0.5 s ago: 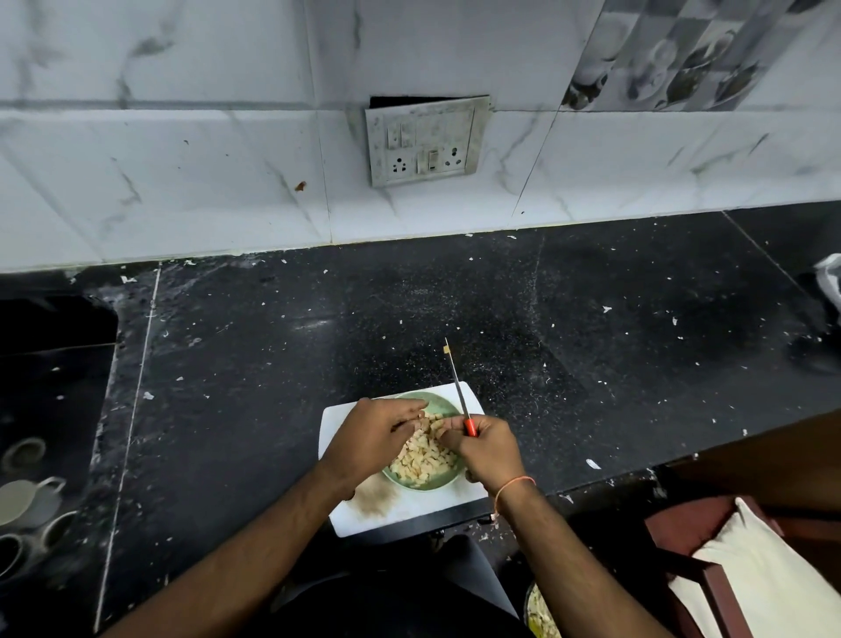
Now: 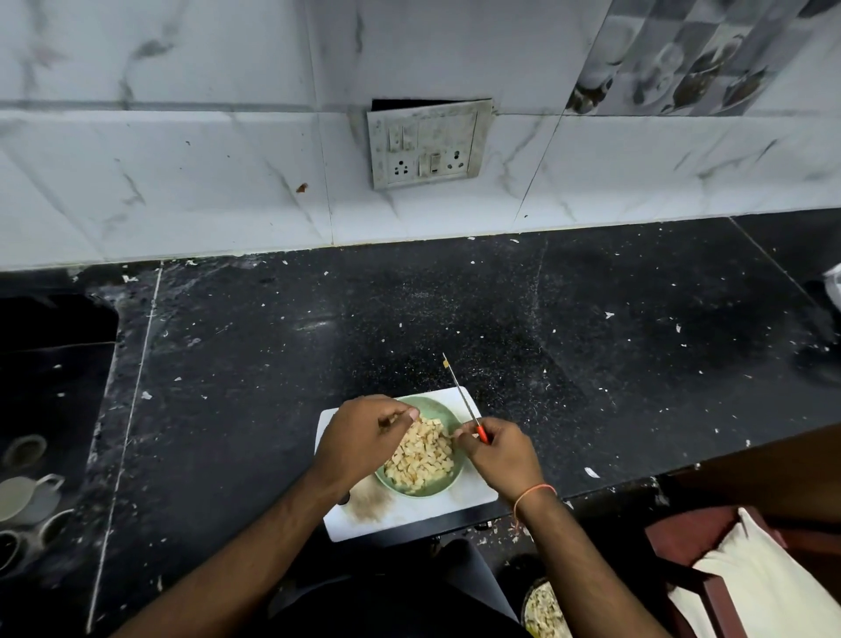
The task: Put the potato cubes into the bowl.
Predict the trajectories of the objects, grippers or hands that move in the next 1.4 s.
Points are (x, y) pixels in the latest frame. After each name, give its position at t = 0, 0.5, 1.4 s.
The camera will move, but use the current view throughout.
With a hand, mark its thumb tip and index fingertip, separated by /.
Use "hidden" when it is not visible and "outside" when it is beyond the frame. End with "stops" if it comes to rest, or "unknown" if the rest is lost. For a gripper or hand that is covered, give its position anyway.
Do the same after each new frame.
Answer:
knife with red-orange handle: (467, 403) (462, 448) (474, 422)
left hand: (413, 408)/(415, 415) (335, 450)/(337, 418) (355, 469)/(345, 426)
right hand: (459, 434)/(461, 438) (473, 469)/(469, 445) (482, 447)/(487, 429)

